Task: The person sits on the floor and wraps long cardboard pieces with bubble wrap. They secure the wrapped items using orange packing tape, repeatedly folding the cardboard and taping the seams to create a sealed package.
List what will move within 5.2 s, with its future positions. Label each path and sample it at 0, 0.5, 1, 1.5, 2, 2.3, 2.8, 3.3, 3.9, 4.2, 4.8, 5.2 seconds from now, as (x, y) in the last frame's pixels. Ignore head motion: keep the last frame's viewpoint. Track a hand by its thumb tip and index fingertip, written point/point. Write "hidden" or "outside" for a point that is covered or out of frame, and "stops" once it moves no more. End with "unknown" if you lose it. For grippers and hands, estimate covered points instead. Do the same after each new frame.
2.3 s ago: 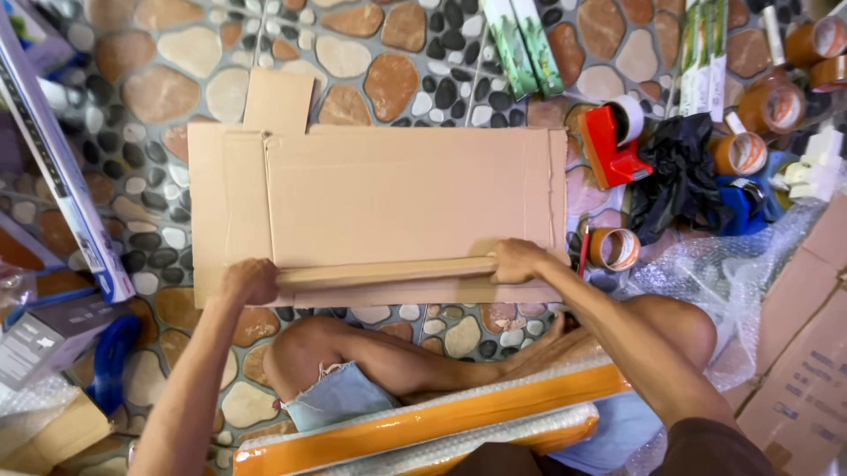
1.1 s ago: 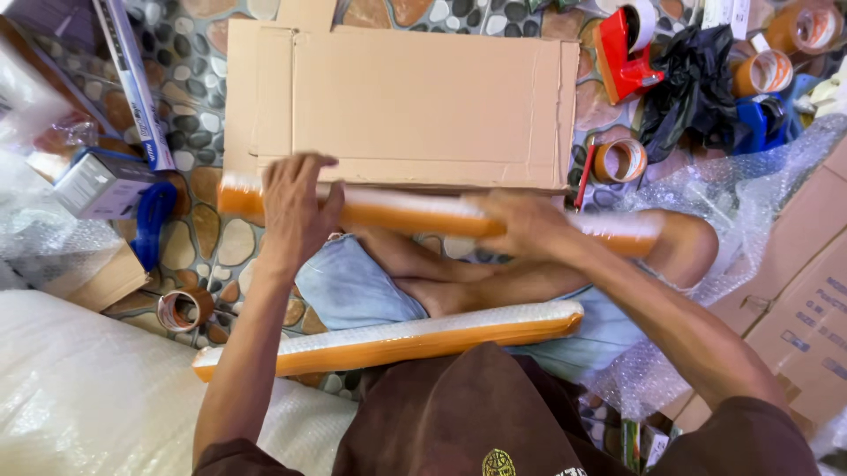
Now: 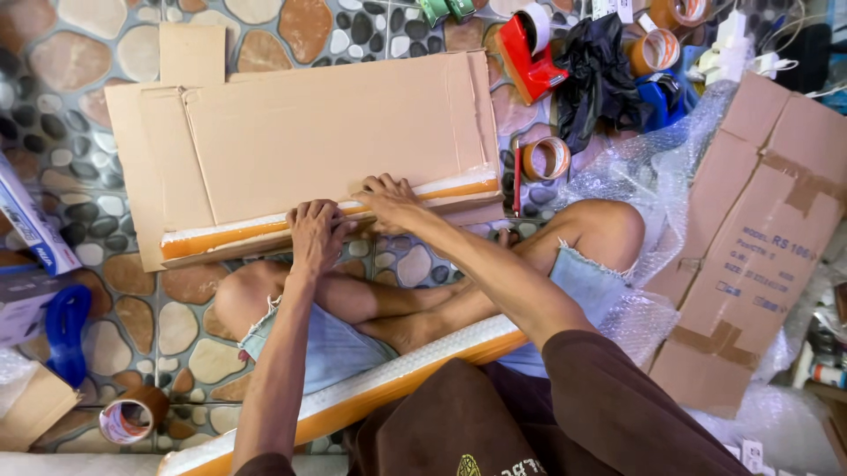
creased cardboard sheet with blue print: (331, 152) (327, 149) (322, 135) (328, 149) (325, 149) (326, 161) (325, 156) (329, 163) (326, 168) (318, 169) (316, 179) (320, 181)
long bubble-wrapped item with orange tape: (331, 214) (332, 185) hidden hidden hidden hidden hidden hidden hidden hidden hidden hidden
left hand: (352, 226)/(338, 217) (339, 182)/(329, 178) (346, 209)/(306, 173) (315, 212)/(288, 180) (313, 215)/(284, 178) (306, 230)/(298, 212) (323, 241)/(299, 195) (358, 218)/(323, 177) (359, 200)/(330, 154) (354, 203)/(331, 123) (357, 202)/(321, 163) (361, 200)/(325, 160)
right hand: (368, 231)/(354, 200) (395, 216)/(387, 173) (375, 205)/(384, 166) (411, 190)/(412, 142) (427, 191)/(428, 157) (442, 227)/(440, 188) (360, 217)/(383, 186) (363, 190)/(380, 164) (358, 155)/(373, 126) (353, 175)/(371, 150) (370, 198)/(371, 154) (373, 196)/(369, 153)

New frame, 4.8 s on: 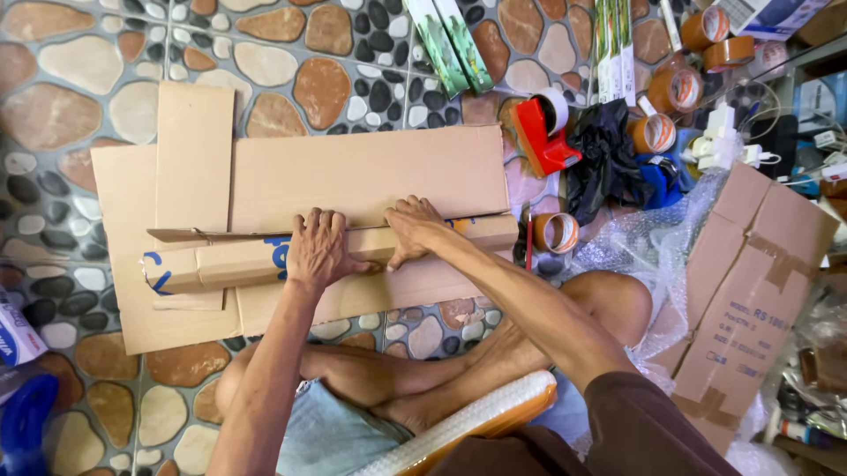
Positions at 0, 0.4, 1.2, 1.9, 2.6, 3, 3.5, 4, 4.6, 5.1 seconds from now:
creased cardboard sheet with blue print: (333, 251) (338, 252) (345, 246) (346, 266) (349, 273) (356, 279) (367, 277) (362, 276) (354, 271) (357, 251)
long bubble-wrapped item with orange tape: hidden hidden hidden hidden (365, 263) (365, 263) (365, 263) (365, 263) (365, 263) (361, 282)
left hand: (373, 272)/(336, 231) (377, 270)/(340, 228) (377, 266)/(341, 232) (371, 303)/(356, 253) (317, 224)/(315, 229) (314, 227)/(309, 232) (187, 250)/(188, 254) (221, 256)/(222, 243) (241, 251)/(237, 242) (364, 338)/(351, 317)
right hand: (390, 272)/(389, 222) (392, 269)/(389, 223) (390, 261)/(386, 217) (391, 232)/(399, 232) (413, 225)/(409, 223) (459, 209)/(458, 206) (457, 202)/(460, 201) (459, 206)/(448, 191) (431, 210)/(430, 210) (420, 276)/(403, 236)

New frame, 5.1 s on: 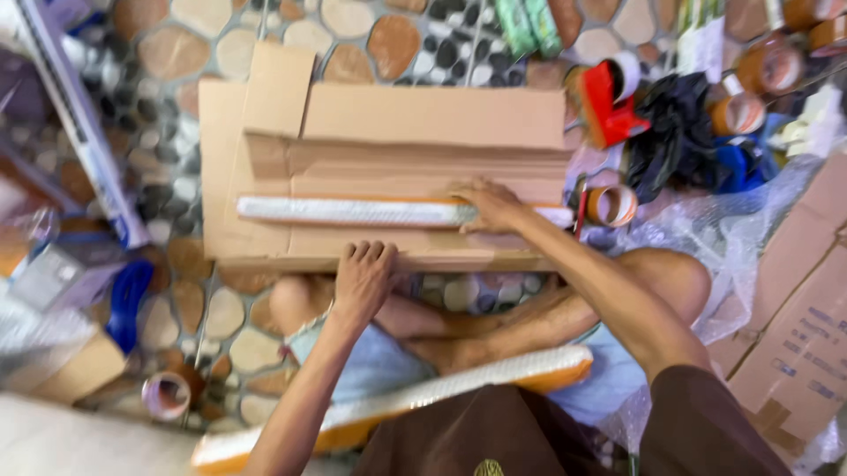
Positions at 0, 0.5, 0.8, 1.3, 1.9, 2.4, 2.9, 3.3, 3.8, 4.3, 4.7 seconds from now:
creased cardboard sheet with blue print: (404, 198) (405, 178) (409, 177) (391, 190) (405, 175) (401, 175) (413, 208) (406, 200) (406, 189) (412, 189) (395, 188)
long bubble-wrapped item with orange tape: (404, 213) (409, 248) (412, 252) (405, 232) hidden hidden hidden hidden hidden hidden hidden
left hand: (400, 280)/(390, 257) (412, 267)/(393, 249) (413, 258)/(394, 243) (407, 247)/(392, 226) (422, 235)/(394, 202) (416, 232)/(390, 195) (427, 262)/(404, 218) (428, 234)/(404, 203) (435, 228)/(413, 180) (436, 212)/(416, 167) (426, 209)/(410, 170)
right hand: (459, 232)/(448, 193) (466, 247)/(449, 220) (465, 239)/(451, 227) (435, 212)/(437, 215) (456, 179)/(466, 172) (521, 231)/(528, 194) (458, 262)/(469, 226) (436, 211)/(450, 202) (441, 173)/(458, 154) (445, 167)/(459, 168) (438, 180)/(455, 172)

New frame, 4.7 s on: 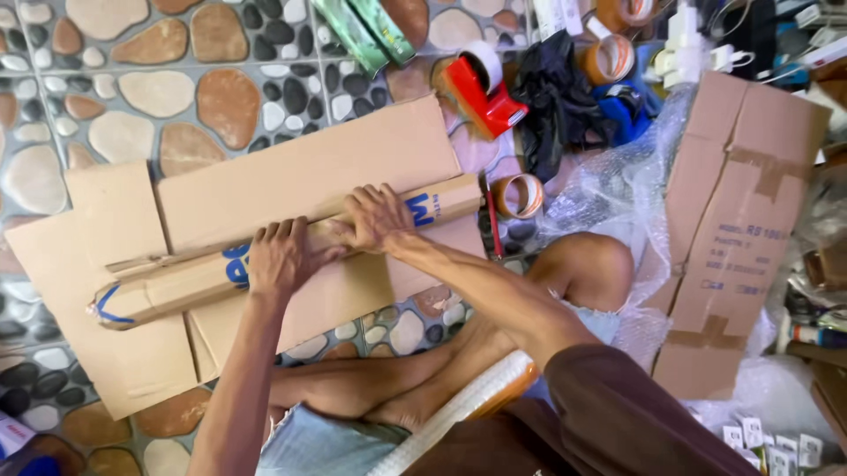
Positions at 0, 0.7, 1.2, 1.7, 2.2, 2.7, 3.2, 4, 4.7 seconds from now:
creased cardboard sheet with blue print: (294, 249) (302, 250) (313, 252) (312, 256) (313, 258) (314, 248) (322, 235) (307, 253) (313, 245)
orange packing tape roll: (517, 196) (521, 192) (372, 267) (364, 276) (367, 274) (364, 275) (365, 280) (363, 273) (367, 272)
left hand: (338, 257)/(305, 221) (330, 260)/(299, 239) (344, 260)/(298, 236) (312, 247)/(300, 235) (312, 248)/(300, 234) (319, 237)/(302, 228) (347, 232)/(308, 216) (310, 244)/(298, 229) (325, 232)/(301, 223)
right hand: (337, 224)/(353, 207) (498, 195)/(512, 178) (384, 267)/(384, 263) (366, 280)/(345, 249) (373, 275)/(354, 249) (374, 269)/(354, 245) (372, 270)/(347, 260) (370, 271)/(357, 255) (370, 258)/(351, 255)

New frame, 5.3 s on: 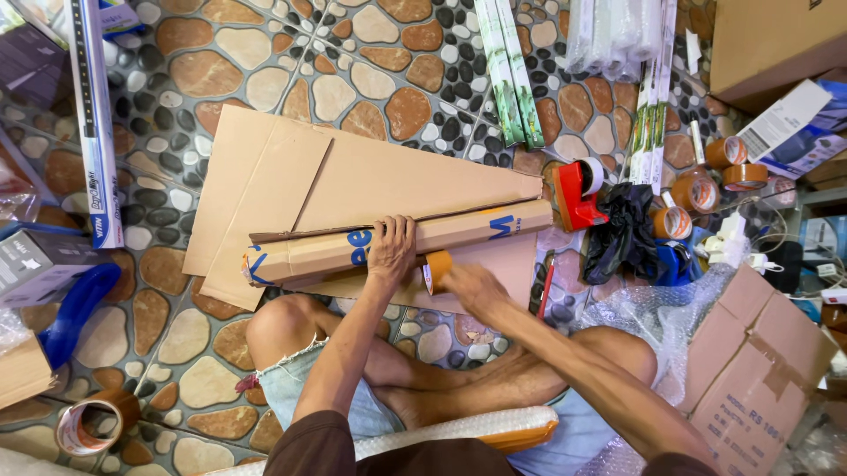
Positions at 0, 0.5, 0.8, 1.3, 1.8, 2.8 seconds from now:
creased cardboard sheet with blue print: (401, 239) (403, 245) (405, 245) (405, 235) (402, 203) (359, 254)
orange packing tape roll: (438, 271) (447, 268) (448, 266) (442, 249) (471, 284) (394, 289)
left hand: (406, 233)/(404, 218) (419, 248)/(407, 224) (443, 261)/(408, 225) (426, 242)/(401, 225) (421, 229)/(395, 200) (400, 270)/(389, 235)
right hand: (455, 286)/(452, 292) (432, 212)/(431, 202) (419, 215)/(411, 186) (434, 237)/(449, 242) (456, 282)/(462, 290) (386, 295)/(390, 287)

